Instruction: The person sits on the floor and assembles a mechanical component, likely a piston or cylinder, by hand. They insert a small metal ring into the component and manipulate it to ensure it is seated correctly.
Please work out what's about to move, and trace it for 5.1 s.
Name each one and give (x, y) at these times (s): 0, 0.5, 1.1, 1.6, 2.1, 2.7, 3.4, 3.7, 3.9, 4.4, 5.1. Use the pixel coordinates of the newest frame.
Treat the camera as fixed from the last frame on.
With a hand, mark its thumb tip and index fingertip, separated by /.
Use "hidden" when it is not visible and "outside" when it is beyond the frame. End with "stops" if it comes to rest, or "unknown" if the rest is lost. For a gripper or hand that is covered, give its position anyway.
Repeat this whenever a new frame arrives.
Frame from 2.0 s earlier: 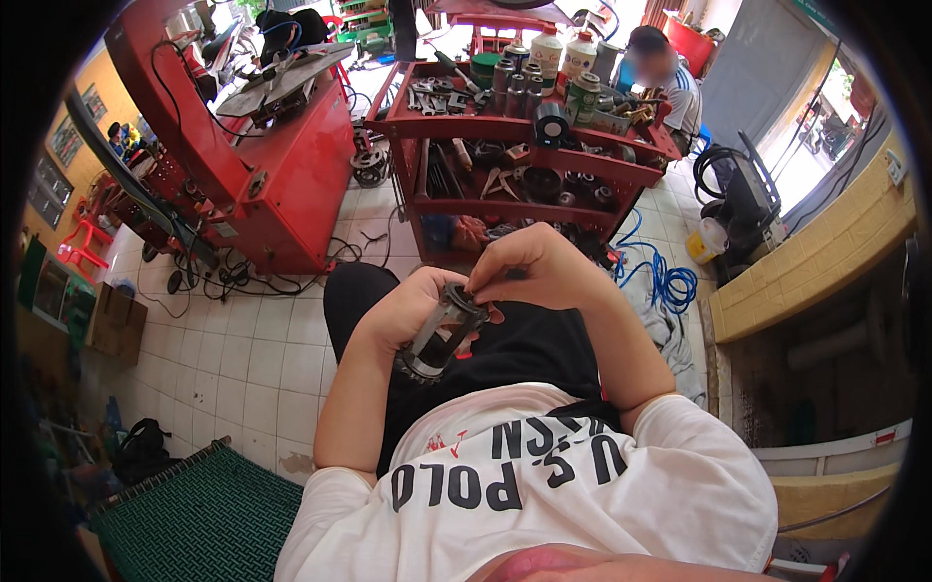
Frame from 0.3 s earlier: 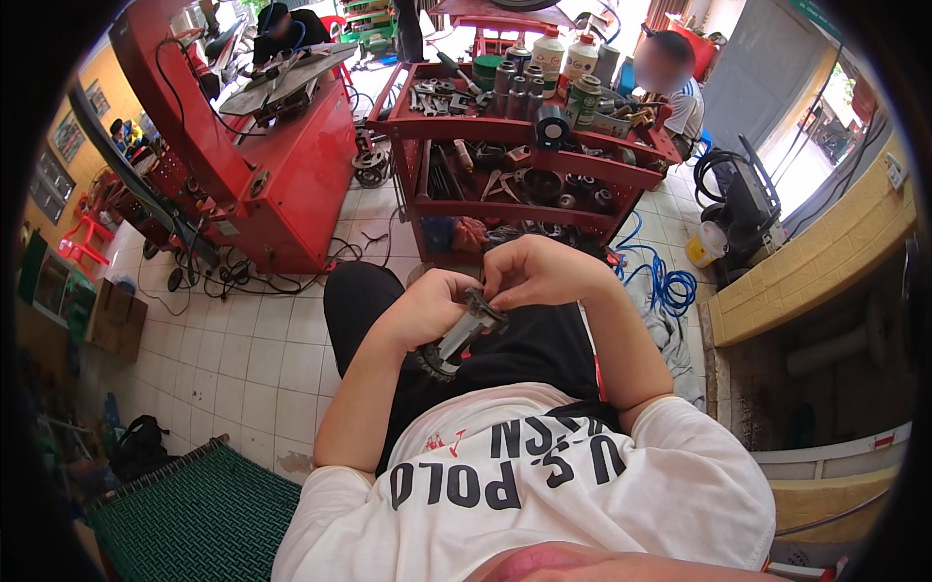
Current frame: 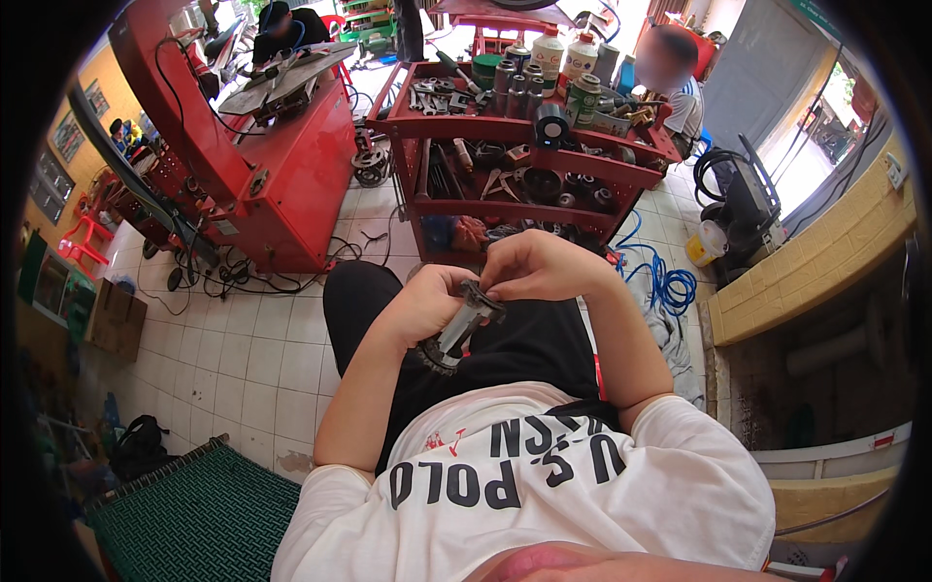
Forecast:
cylindrical metal frame tool with toothed end: (459, 329) (456, 322) (448, 309) (447, 309) (441, 290) (417, 257) (434, 251) stops
left hand: (490, 309)/(491, 296) (483, 302)/(487, 292) (476, 286)/(478, 276) (476, 282)/(477, 277) (456, 261)/(457, 258) (402, 224)/(404, 218) (409, 224)/(423, 220) (386, 216)/(416, 219) (383, 213)/(412, 216) stops
right hand: (495, 297)/(488, 292) (489, 285)/(484, 280) (483, 283)/(478, 264) (482, 283)/(473, 268) (468, 271)/(465, 237) (428, 286)/(427, 238) (447, 285)/(432, 218) (447, 287)/(438, 218) (449, 285)/(438, 221) (449, 287)/(446, 222) (446, 292)/(447, 216)

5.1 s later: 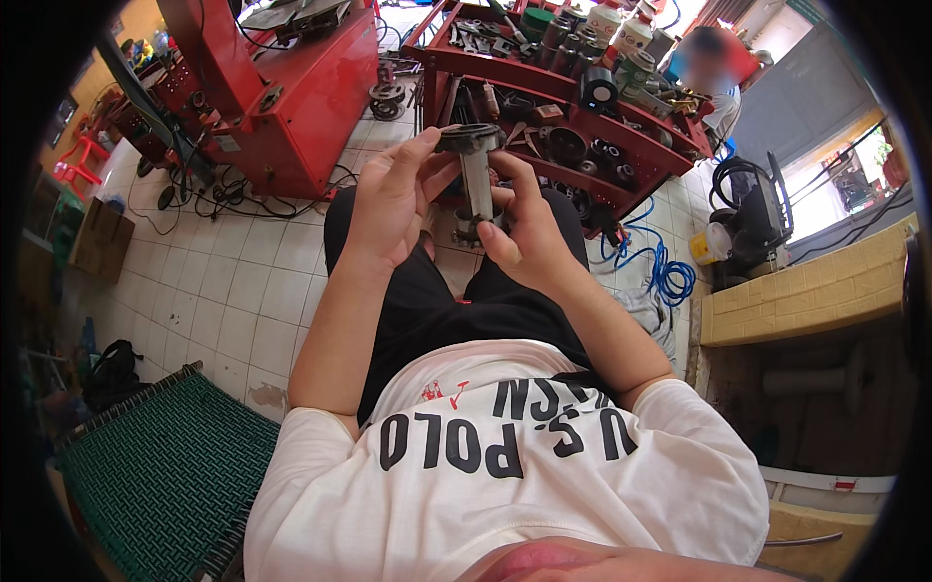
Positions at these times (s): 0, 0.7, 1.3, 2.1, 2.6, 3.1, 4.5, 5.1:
cylindrical metal frame tool with toothed end: (475, 180) (473, 183) (485, 197) (486, 200) (471, 191) (470, 189) (467, 180) (469, 180)
left hand: (424, 128)/(448, 136) (422, 130)/(454, 125) (434, 157)/(466, 138) (427, 171)/(467, 142) (414, 151)/(453, 133) (461, 193)/(455, 134) (480, 204)/(452, 127) (483, 203)/(455, 128)
right hand: (477, 227)/(490, 148) (471, 237)/(480, 154) (468, 266)/(480, 189) (472, 274)/(476, 196) (471, 252)/(485, 160) (472, 249)/(479, 159) (471, 245)/(462, 172) (470, 255)/(460, 177)

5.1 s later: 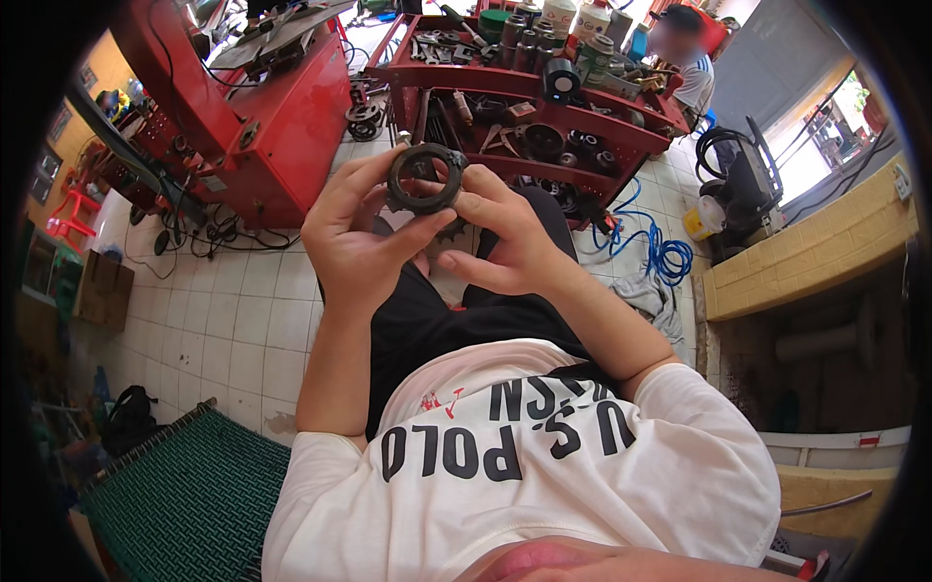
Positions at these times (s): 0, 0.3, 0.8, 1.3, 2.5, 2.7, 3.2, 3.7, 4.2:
cylindrical metal frame tool with toothed end: (430, 192) (431, 193) (433, 191) (436, 193) (463, 241) (463, 245) (462, 244) (468, 237) (476, 226)
left hand: (446, 212)/(407, 145) (447, 212)/(408, 146) (445, 215)/(405, 146) (448, 214)/(411, 148) (467, 221)/(461, 185) (467, 223)/(461, 188) (469, 224)/(462, 189) (469, 219)/(461, 182) (442, 181)/(444, 170)
right hand: (445, 263)/(422, 190) (446, 262)/(421, 189) (448, 252)/(430, 170) (444, 260)/(424, 182) (477, 217)/(473, 187) (479, 221)/(472, 191) (482, 224)/(474, 192) (481, 217)/(476, 187) (490, 207)/(483, 182)

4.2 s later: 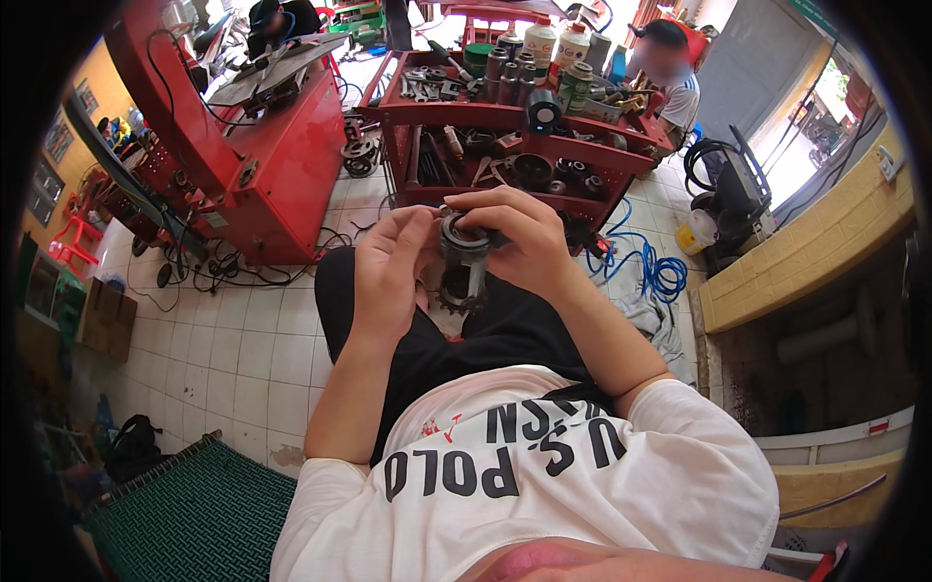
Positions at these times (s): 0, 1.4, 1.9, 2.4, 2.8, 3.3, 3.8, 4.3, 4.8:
cylindrical metal frame tool with toothed end: (465, 262) (474, 289) (474, 284) (468, 276) (468, 274) (472, 279) (474, 281) (477, 287) (478, 290)
left hand: (431, 221)/(432, 210) (444, 240)/(442, 214) (431, 232)/(442, 211) (417, 228)/(435, 205) (413, 230)/(435, 209) (420, 231)/(441, 198) (422, 227)/(437, 204) (439, 242)/(438, 206) (446, 248)/(440, 209)
right hand: (476, 242)/(467, 220) (461, 270)/(476, 243) (462, 258)/(470, 240) (461, 251)/(462, 226) (470, 248)/(467, 226) (462, 252)/(481, 231) (460, 273)/(490, 238) (461, 270)/(492, 244) (458, 293)/(498, 233)

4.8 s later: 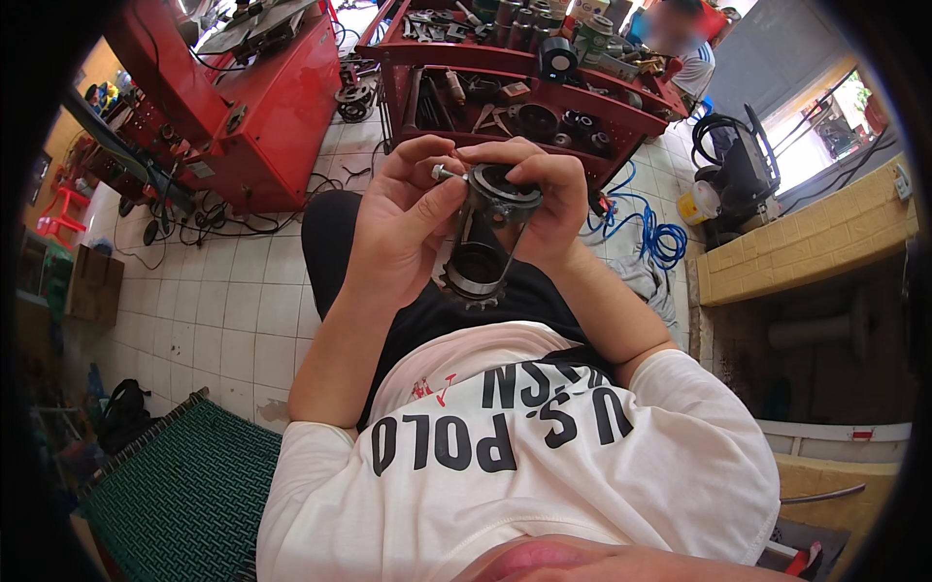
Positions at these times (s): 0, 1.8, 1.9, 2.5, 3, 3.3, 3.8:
left hand: (451, 185)/(445, 143) (427, 186)/(457, 167) (428, 186)/(458, 167) (437, 190)/(458, 153) (453, 194)/(449, 156) (427, 182)/(446, 154) (443, 186)/(447, 163)
right hand: (462, 237)/(512, 173) (460, 217)/(513, 179) stops

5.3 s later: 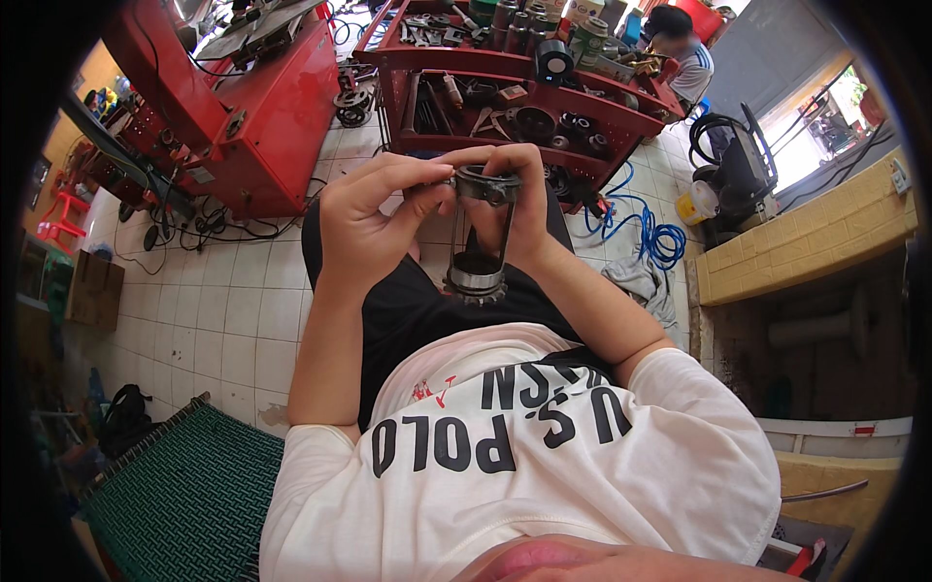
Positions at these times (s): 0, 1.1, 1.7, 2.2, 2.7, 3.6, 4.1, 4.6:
cylindrical metal frame tool with toothed end: (481, 233) (457, 204) (484, 137) (506, 121) (445, 91) (399, 103) stops
left hand: (442, 194)/(441, 167) (435, 162)/(435, 153) (453, 99)/(457, 98) (479, 81)/(487, 72) (400, 58)/(443, 56) (369, 85)/(388, 82) stops
right hand: (447, 202)/(488, 172) (446, 176)/(462, 162) (475, 104)/(489, 81) (495, 85)/(506, 76) (448, 80)/(449, 58) (459, 47)/(468, 46) (449, 58)/(464, 58) (459, 49)/(464, 52)

